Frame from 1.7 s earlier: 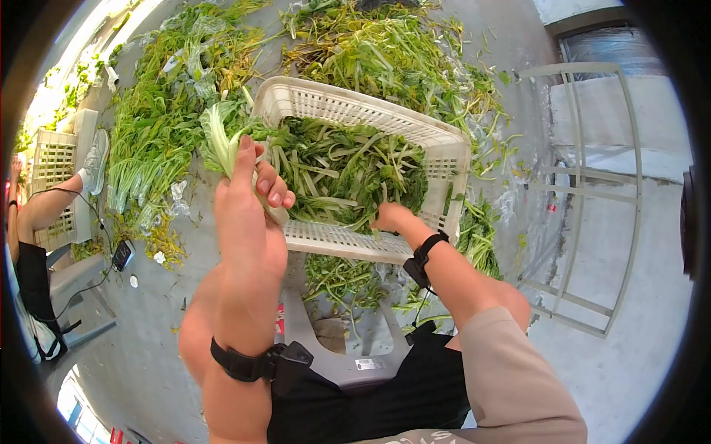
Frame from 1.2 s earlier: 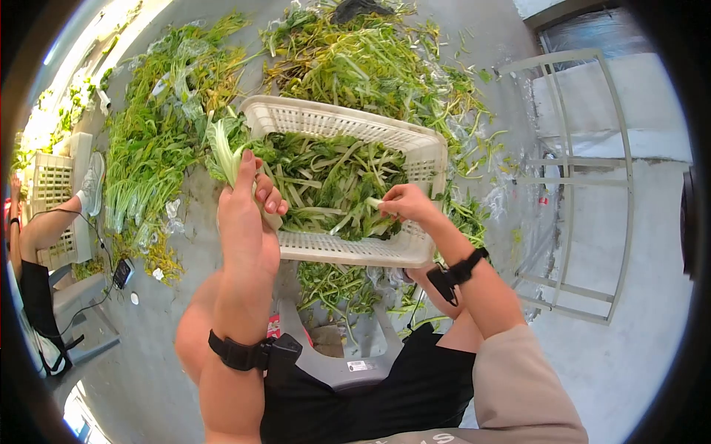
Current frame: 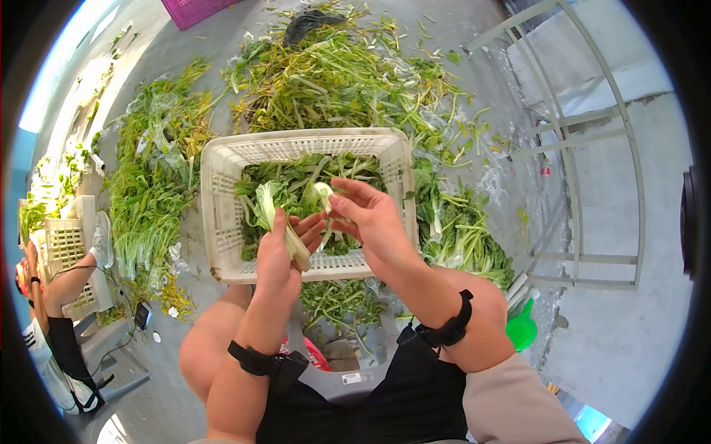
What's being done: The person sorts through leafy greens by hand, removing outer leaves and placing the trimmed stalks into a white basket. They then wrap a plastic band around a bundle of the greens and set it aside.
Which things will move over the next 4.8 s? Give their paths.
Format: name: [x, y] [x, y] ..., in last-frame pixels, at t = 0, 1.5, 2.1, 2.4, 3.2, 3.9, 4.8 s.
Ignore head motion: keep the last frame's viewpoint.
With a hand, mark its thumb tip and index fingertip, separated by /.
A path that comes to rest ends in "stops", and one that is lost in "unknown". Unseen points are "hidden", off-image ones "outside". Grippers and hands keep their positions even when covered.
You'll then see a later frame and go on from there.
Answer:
bunch of leafy greens: [273, 220] [212, 212] [220, 212] [212, 210] [202, 267] [218, 214] [278, 217]
green leaf with white stalk: hidden hidden hidden hidden [327, 235] [340, 158] [308, 188]
left hand: [277, 208]/[296, 220] [226, 201]/[228, 216] [236, 204]/[239, 217] [226, 199]/[233, 215] [144, 380]/[155, 311] [212, 220]/[240, 227] [264, 207]/[294, 217]
right hand: [334, 195]/[332, 182] [350, 214]/[340, 204] [358, 226]/[351, 221] [355, 223]/[347, 212] [349, 230]/[348, 230] [359, 165]/[356, 153] [320, 211]/[320, 202]

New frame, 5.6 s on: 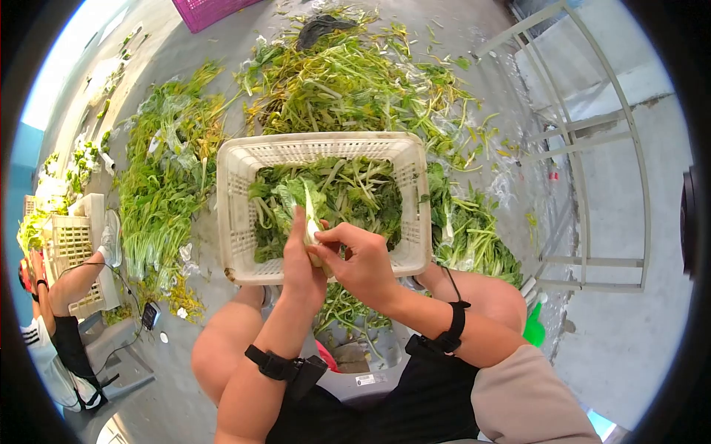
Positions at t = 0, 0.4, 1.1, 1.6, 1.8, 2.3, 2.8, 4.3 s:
bunch of leafy greens: [302, 213] [275, 215] [261, 209] [272, 211] [272, 208] [252, 210] [261, 207] [311, 216]
handful of loose greens: hidden hidden [365, 213] [363, 213] [368, 214] [343, 187] [350, 198] hidden
left hand: [293, 212]/[322, 218] [284, 211]/[294, 220] [271, 205]/[282, 213] [285, 210]/[296, 218] [284, 208]/[297, 216] [266, 203]/[277, 209] [279, 203]/[290, 211] [296, 205]/[324, 211]
right hand: [320, 245]/[322, 234] [345, 220]/[344, 207] [376, 229]/[390, 228] [373, 223]/[381, 227] [375, 221]/[374, 224] [349, 177]/[347, 181] [359, 220]/[366, 211] [348, 213]/[341, 194]

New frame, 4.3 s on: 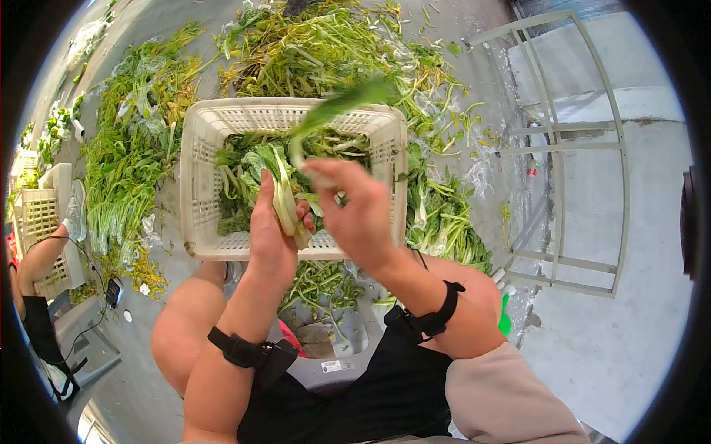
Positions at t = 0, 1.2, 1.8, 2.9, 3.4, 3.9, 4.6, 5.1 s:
bunch of leafy greens: [279, 186] [242, 167] [286, 180] [196, 185] [200, 178] [261, 179] [280, 174] [284, 171]
broad white-stemmed leaves: hidden hidden hidden hidden [338, 172] [314, 159] [332, 157] [337, 148]
left hand: [264, 174]/[294, 182] [257, 172]/[262, 182] [334, 204]/[317, 204] [221, 172]/[222, 176] [229, 173]/[230, 178] [293, 186]/[290, 188] [305, 192]/[306, 185] [309, 195]/[307, 186]
right hand: [322, 185]/[316, 163] [370, 169]/[357, 122] [371, 129]/[330, 124] [319, 201]/[325, 202] [334, 189]/[337, 190] [305, 196]/[308, 188] [321, 193]/[314, 190] [328, 184]/[321, 183]

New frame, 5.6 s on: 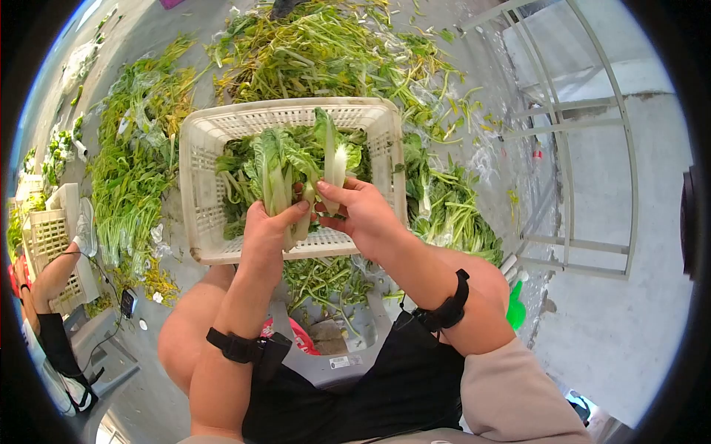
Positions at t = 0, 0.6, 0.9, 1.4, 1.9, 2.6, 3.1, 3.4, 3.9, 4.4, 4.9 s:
bunch of leafy greens: [278, 175] [284, 189] [287, 183] [243, 176] [255, 194] [259, 185] [276, 195] [266, 181] [245, 182] [258, 180] [262, 185]
broad white-stemmed leaves: [333, 158] [314, 150] [312, 147] [352, 128] [349, 133] [315, 151] [351, 114] [310, 162] [295, 160] [271, 186] [274, 188]
left hand: [306, 203]/[302, 188] [273, 179]/[300, 181] [289, 181]/[311, 193] [253, 175]/[269, 180] [268, 194]/[279, 206] [271, 182]/[284, 194] [254, 189]/[296, 200] [261, 184]/[298, 187] [266, 181]/[273, 193] [257, 182]/[273, 183] [254, 183]/[275, 184]
right hand: [321, 181]/[318, 186] [313, 183]/[304, 186] [306, 185]/[301, 183] [334, 154]/[331, 157] [331, 159]/[328, 158] [303, 194]/[300, 187] [314, 164]/[312, 156] [284, 215]/[288, 208] [298, 194]/[293, 195] [277, 226]/[290, 219] [282, 217]/[283, 209]

